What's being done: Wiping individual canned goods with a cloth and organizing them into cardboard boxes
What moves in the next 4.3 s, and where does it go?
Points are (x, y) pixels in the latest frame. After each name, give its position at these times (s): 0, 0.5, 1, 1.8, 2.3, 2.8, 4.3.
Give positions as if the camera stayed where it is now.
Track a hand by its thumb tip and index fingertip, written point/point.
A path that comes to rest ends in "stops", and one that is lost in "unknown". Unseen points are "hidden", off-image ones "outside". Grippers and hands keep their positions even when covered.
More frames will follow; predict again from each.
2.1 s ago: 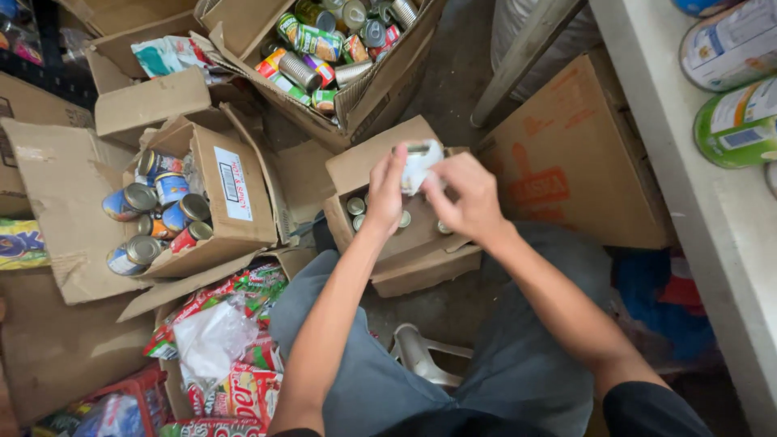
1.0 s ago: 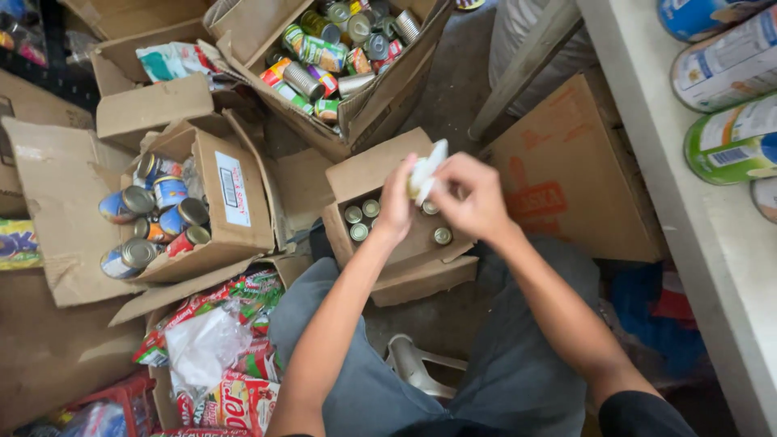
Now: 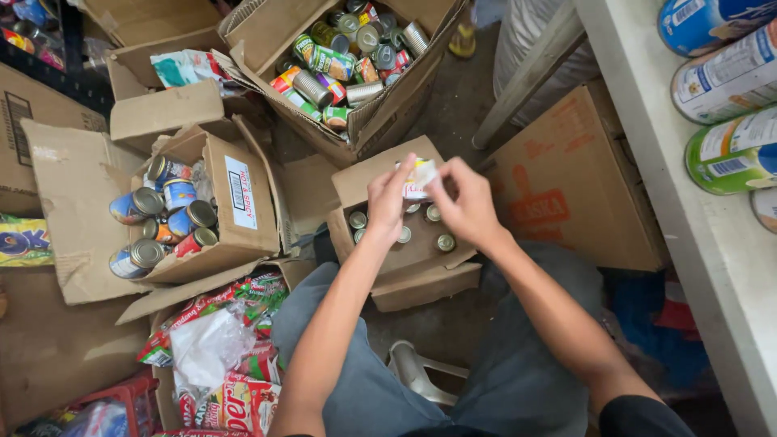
white wiping cloth: (424, 177) (422, 184) (417, 180) (423, 172) (427, 165) (432, 166) (468, 159)
small white and yellow can: (416, 180) (410, 180) (409, 176) (400, 158) (410, 163) (411, 159) (342, 117)
left hand: (411, 159)/(412, 168) (407, 161)/(413, 158) (393, 152)/(410, 168) (383, 148)/(409, 152) (397, 152)/(426, 156) (400, 153)/(422, 154) (359, 126)/(329, 101)
right hand: (432, 183)/(433, 183) (426, 195)/(430, 190) (415, 195)/(421, 195) (413, 191)/(416, 196) (418, 192)/(429, 192) (421, 188)/(423, 191) (469, 163)/(473, 163)

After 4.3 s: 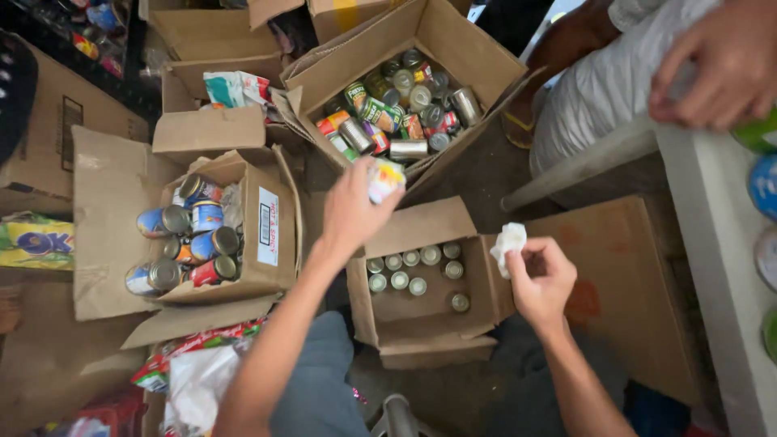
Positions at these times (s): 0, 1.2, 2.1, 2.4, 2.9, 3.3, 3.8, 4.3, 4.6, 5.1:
white wiping cloth: (509, 245) (513, 255) (476, 236) (468, 234) (461, 228) (432, 237) (432, 256) (441, 233) (441, 241) (450, 242)
red and black corned beef can: (214, 271) (214, 271) (214, 271) (218, 266) (132, 274) (349, 260) (412, 239) (416, 251) (409, 263) (422, 270)
left hand: (400, 192)/(374, 161) (273, 112)/(271, 109) (191, 255)/(154, 237) (223, 258)/(219, 255) (161, 222)/(188, 221) (341, 217)/(376, 217) (396, 218)/(415, 212) (418, 241)/(418, 222) (401, 246)/(414, 218) (412, 265)/(429, 224)
right hand: (509, 249)/(513, 252) (517, 271)/(521, 263) (479, 238)/(485, 237) (472, 236)/(478, 237) (467, 235)/(471, 235) (452, 253)/(452, 228) (395, 314)/(410, 269) (412, 286)/(434, 234) (401, 317)/(418, 251) (430, 298)/(446, 248)

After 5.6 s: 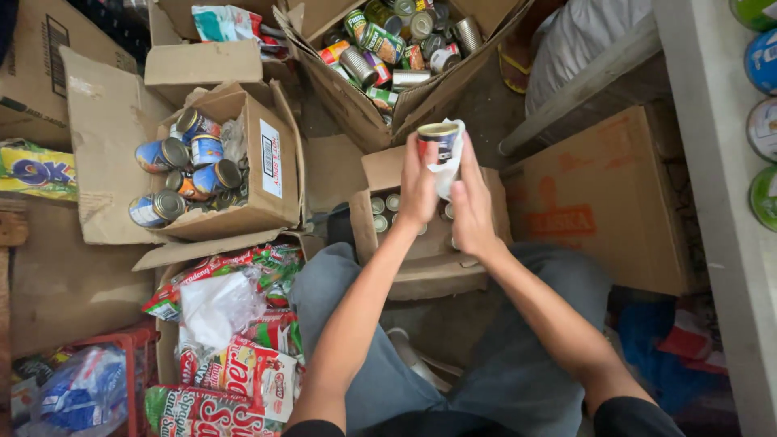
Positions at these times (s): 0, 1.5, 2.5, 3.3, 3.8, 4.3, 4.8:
white wiping cloth: (450, 161) (456, 149) (454, 153) (428, 176) (472, 168) (453, 197) (466, 169)
red and black corned beef can: (437, 146) (436, 167) (434, 172) (407, 161) (438, 168) (440, 176) (435, 176)
left hand: (434, 142)/(433, 127) (435, 148)/(443, 149) (423, 150)/(432, 154) (414, 138)/(407, 146) (439, 167)/(440, 151) (433, 160)/(430, 164) (433, 175)/(442, 170)
right hand: (456, 186)/(460, 136) (458, 179)/(467, 137) (449, 181)/(434, 176) (420, 199)/(429, 154) (452, 173)/(434, 206) (434, 195)/(422, 198) (452, 181)/(441, 180)

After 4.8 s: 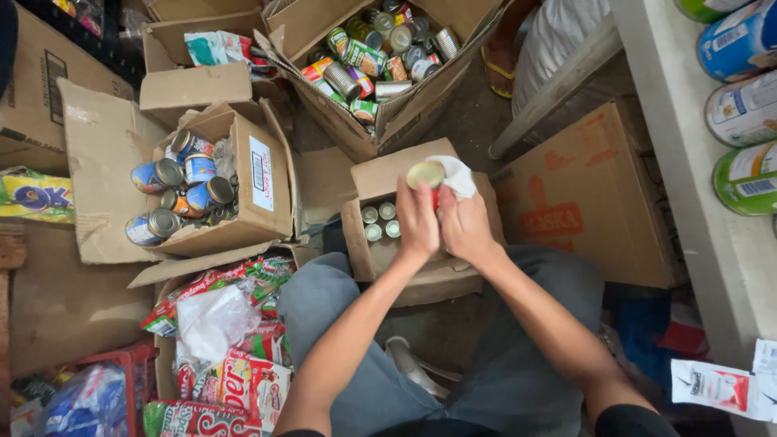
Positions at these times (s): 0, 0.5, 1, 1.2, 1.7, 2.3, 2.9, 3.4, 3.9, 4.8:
white wiping cloth: (455, 175) (450, 185) (432, 193) (452, 182) (427, 194) (425, 196) (425, 178) (440, 181) (462, 177) (430, 184)
red and black corned beef can: (426, 183) (422, 186) (409, 187) (425, 186) (411, 182) (401, 176) (409, 178) (417, 186) (432, 201) (428, 202)
left hand: (423, 183)/(433, 178) (430, 178)/(427, 184) (395, 168)/(400, 169) (438, 179)/(432, 171) (392, 168)/(411, 170) (405, 156)/(393, 161) (400, 155)/(409, 167) (402, 171)/(402, 137) (463, 202)/(454, 179) (427, 204)/(429, 181)
right hand: (441, 188)/(432, 187) (430, 186)/(424, 194) (415, 200)/(418, 202) (434, 191)/(425, 191) (410, 207)/(420, 186) (410, 205)/(412, 177) (423, 199)/(412, 172) (428, 192)/(417, 212) (456, 182)/(445, 213) (444, 196)/(442, 187)

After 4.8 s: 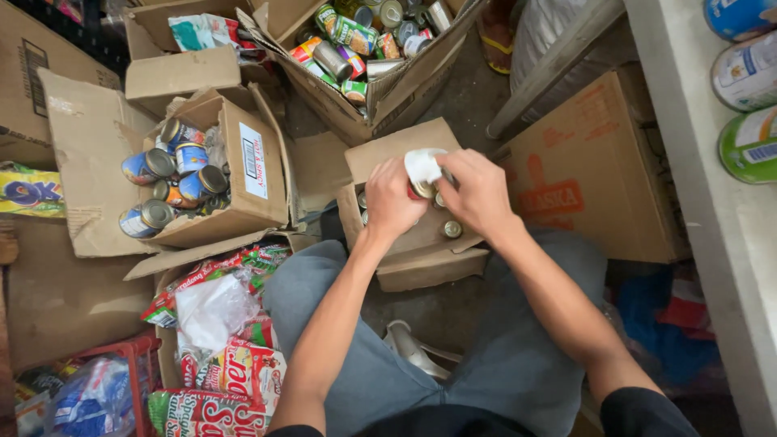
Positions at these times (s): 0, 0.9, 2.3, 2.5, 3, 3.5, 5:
white wiping cloth: (422, 166) (438, 178) (507, 163) (515, 169) (507, 177) (499, 186) (411, 191)
red and black corned beef can: (421, 185) (426, 190) (405, 220) (393, 226) hidden hidden (391, 208)
left hand: (421, 187)/(421, 163) (422, 194)/(433, 166) (395, 214)/(401, 208) (383, 219)/(388, 216) (419, 223)/(420, 221) (404, 207)/(403, 205) (179, 195)/(137, 176)
right hand: (436, 178)/(434, 169) (439, 176)/(453, 186) (515, 149)/(520, 176) (520, 155)/(528, 179) (512, 175)/(518, 189) (499, 183)/(516, 199) (417, 188)/(418, 182)

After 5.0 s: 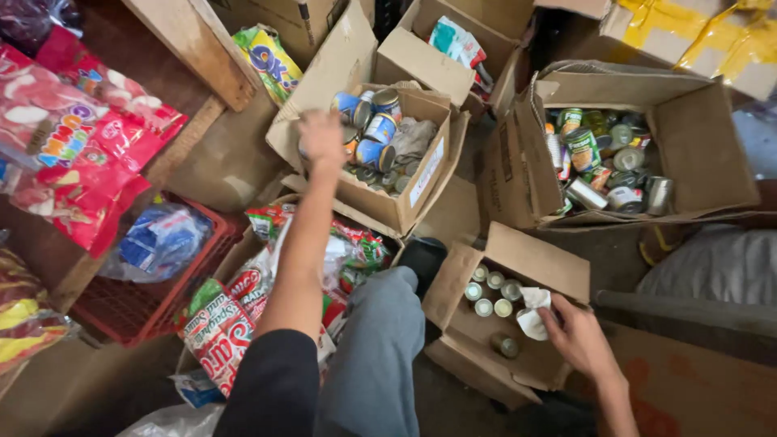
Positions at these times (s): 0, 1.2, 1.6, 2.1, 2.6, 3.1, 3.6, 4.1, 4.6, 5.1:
white wiping cloth: (533, 312) (607, 305) (606, 381) (567, 348) (564, 333) (569, 344) (567, 345) (591, 348) (585, 351) (588, 356)
blue-labelled can: (310, 143) (557, 283) (600, 388) (593, 373) (558, 363) (582, 379) (584, 386) (591, 410) (580, 400) (582, 412)
left hand: (340, 147)/(329, 111) (489, 169)/(557, 193) (562, 294)/(591, 325) (559, 290)/(554, 311) (532, 277)/(538, 286) (579, 310)/(542, 291) (560, 300)/(552, 302) (584, 336)/(563, 336) (564, 327)/(550, 326) (572, 329)/(555, 340)
right hand: (543, 316)/(545, 310) (606, 322)/(615, 304) (533, 388)/(592, 376) (482, 363)/(549, 347) (551, 352)/(552, 337) (547, 362)/(556, 342) (552, 368)/(565, 352) (578, 370)/(579, 353) (571, 367)/(588, 358) (586, 378)/(591, 366)

